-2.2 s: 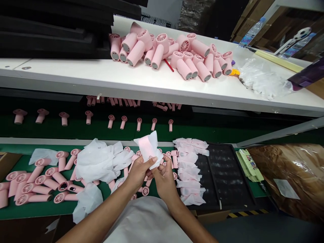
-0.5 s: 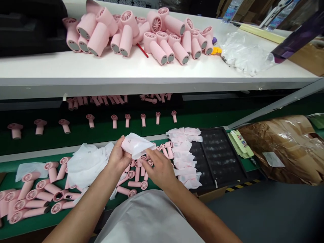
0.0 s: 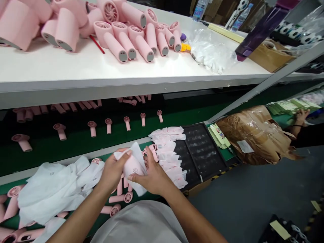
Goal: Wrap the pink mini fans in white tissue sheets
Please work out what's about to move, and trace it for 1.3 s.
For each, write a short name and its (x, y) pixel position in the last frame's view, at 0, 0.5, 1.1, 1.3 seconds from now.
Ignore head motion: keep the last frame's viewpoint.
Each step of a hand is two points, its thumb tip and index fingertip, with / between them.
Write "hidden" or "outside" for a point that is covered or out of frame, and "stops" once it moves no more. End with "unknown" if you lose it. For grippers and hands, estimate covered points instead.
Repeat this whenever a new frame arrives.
pink mini fan: (132, 167) (164, 156) (180, 148) (170, 142)
white tissue sheet: (133, 167) (165, 158) (180, 150) (170, 143)
left hand: (130, 150)/(129, 149) (161, 143)/(159, 144) (180, 136)/(176, 137) (165, 129)/(163, 130)
right hand: (131, 182)/(142, 152) (169, 157)/(166, 158) (181, 149)/(183, 151) (179, 141)/(179, 143)

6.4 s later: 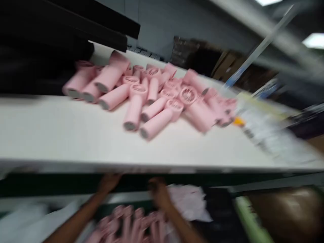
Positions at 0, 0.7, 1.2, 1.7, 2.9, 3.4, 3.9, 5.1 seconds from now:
pair of pink mini fans: hidden hidden hidden (205, 157) (198, 127) stops
pink mini fan: hidden hidden hidden hidden hidden outside (87, 241) outside
white tissue sheet: hidden hidden hidden hidden hidden hidden (44, 241) outside

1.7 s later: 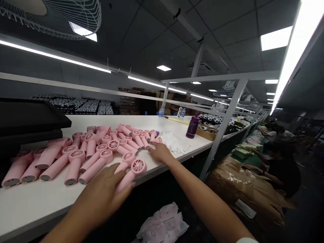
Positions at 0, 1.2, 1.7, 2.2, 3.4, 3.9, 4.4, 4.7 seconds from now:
pair of pink mini fans: (129, 170) (135, 154) stops
left hand: (131, 184)/(131, 174) (117, 208)/(113, 197) unknown
right hand: (148, 146)/(152, 141) (157, 170)/(159, 160) unknown

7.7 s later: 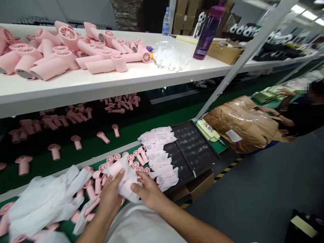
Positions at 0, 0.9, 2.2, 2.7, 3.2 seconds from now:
pink mini fan: (123, 175) (140, 167) hidden hidden (164, 141)
white tissue sheet: (125, 179) (140, 169) (169, 133) (169, 129) (165, 140)
left hand: (128, 169)/(126, 164) (136, 169)/(136, 168) unknown
right hand: (135, 185)/(134, 176) (147, 170)/(146, 172) (171, 143)/(172, 150) (164, 139)/(167, 140) (166, 140)/(170, 143)

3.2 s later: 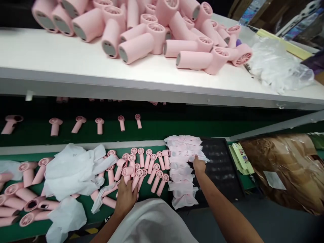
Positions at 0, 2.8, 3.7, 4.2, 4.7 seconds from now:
pair of pink mini fans: hidden (133, 124) (119, 171) hidden hidden
pink mini fan: hidden (159, 121) (145, 166) (133, 190) (142, 197)
white tissue sheet: hidden hidden (51, 227) (49, 230) (38, 230)
left hand: (136, 185)/(134, 182) (135, 128)/(133, 130) (122, 181)/(121, 175) (76, 221)/(74, 218) (46, 237)/(52, 232)
right hand: (196, 153)/(197, 158) (153, 124)/(155, 124) (139, 174)/(140, 167) (129, 186)/(133, 179) (133, 196)/(136, 196)

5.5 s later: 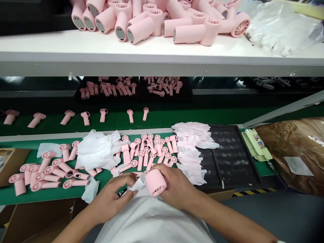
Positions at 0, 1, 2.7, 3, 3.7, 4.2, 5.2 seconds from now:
pink mini fan: (156, 182) (182, 171) hidden (156, 146) (164, 151) (166, 154) (180, 156)
white tissue sheet: (139, 184) (157, 156) hidden (148, 136) (163, 140) (170, 153) (186, 159)
left hand: (134, 189)/(133, 192) (151, 157)/(149, 159) (100, 161)/(105, 155) (163, 164)/(170, 163) (171, 146)/(162, 139) (164, 140)/(163, 138) (179, 145)/(177, 144)
right hand: (158, 186)/(151, 173) (173, 180)/(173, 156) unknown

